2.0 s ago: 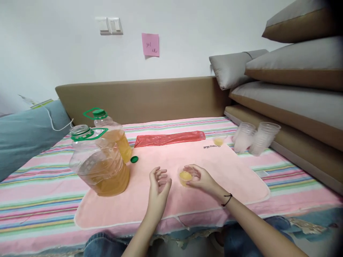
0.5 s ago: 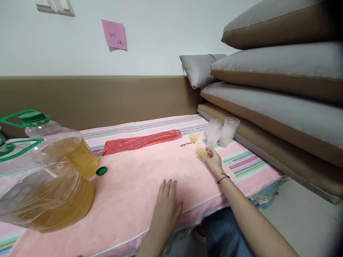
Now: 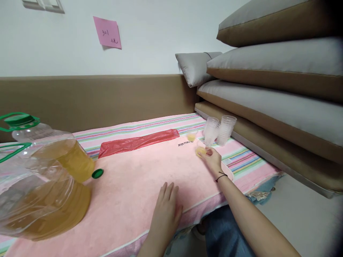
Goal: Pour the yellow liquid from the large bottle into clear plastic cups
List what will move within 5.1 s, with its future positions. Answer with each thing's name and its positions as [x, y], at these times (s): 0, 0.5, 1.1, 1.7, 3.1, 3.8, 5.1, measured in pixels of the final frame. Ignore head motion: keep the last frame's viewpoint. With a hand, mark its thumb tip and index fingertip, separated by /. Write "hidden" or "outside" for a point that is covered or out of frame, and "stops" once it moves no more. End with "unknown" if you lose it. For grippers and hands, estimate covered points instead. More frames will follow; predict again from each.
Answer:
clear plastic cup: [201, 150] [201, 143] [200, 142] [199, 141] stops
left hand: [177, 204]/[179, 187] [187, 213]/[194, 203] [190, 205]/[192, 201] [191, 208]/[191, 201] [188, 207]/[191, 201] [188, 208]/[191, 201] [190, 204]/[190, 199]
right hand: [198, 152]/[204, 149] [202, 142]/[203, 141] [201, 141]/[203, 141] [198, 142]/[202, 141] [196, 148]/[201, 144] [197, 145]/[200, 148] [211, 124]/[220, 121]

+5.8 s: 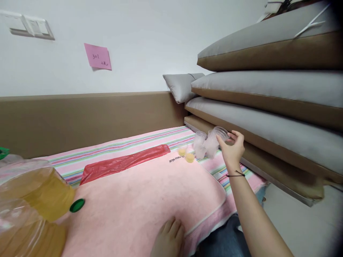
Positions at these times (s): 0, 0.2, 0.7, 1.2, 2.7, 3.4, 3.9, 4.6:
clear plastic cup: [220, 135] [224, 149] [226, 152] [224, 153] [243, 145] [194, 166] [169, 203] [159, 214]
short stack of clear plastic cups: [214, 140] [219, 151] [219, 154] [215, 155] [221, 164] stops
left hand: [179, 234]/[185, 227] [180, 236]/[187, 227] [213, 157]/[206, 146] [218, 158]/[209, 144] [219, 159]/[204, 151] [161, 223]/[160, 212] outside/[164, 254] outside
right hand: [217, 137]/[231, 131] [219, 148]/[231, 143] [220, 151]/[231, 143] [218, 153]/[229, 145] [243, 147]/[273, 140] [193, 170]/[202, 152] [172, 201]/[177, 174] [161, 217]/[165, 185]

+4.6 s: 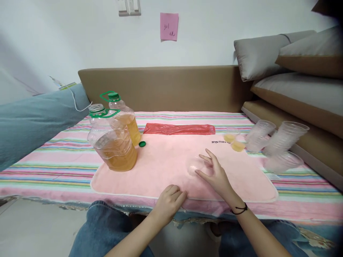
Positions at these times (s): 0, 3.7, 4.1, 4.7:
large uncapped plastic bottle: [113, 141] [113, 141] [112, 149] [111, 148]
left hand: [185, 199]/[188, 197] [95, 156]/[85, 152] unknown

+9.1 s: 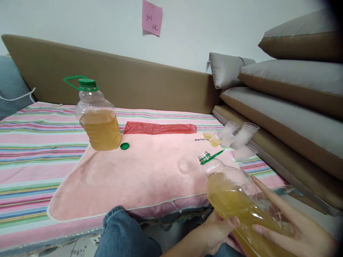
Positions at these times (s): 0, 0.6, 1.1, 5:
left hand: [235, 223]/[243, 209] [234, 220]/[247, 209] [234, 219]/[248, 208] [229, 211]/[246, 206]

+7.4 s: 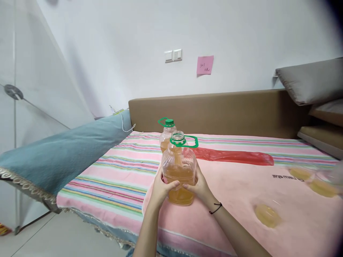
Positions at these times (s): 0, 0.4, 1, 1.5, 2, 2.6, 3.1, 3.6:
clear plastic cup: [267, 213] [267, 213] [267, 213] [267, 213] [273, 207] [280, 206] [327, 190] outside
large uncapped plastic bottle: [179, 170] [174, 171] [172, 166] [171, 163] stops
left hand: [181, 179]/[171, 163] [176, 177]/[170, 165] [173, 174]/[162, 161] [172, 170]/[163, 159] [170, 168]/[153, 154] [264, 217]/[259, 223] outside/[315, 256] outside
right hand: [182, 184]/[191, 154] [177, 182]/[187, 154] [244, 192]/[256, 165] [285, 222]/[290, 194] [275, 214]/[283, 186] [278, 208]/[290, 184] [324, 189]/outside [341, 191]/outside

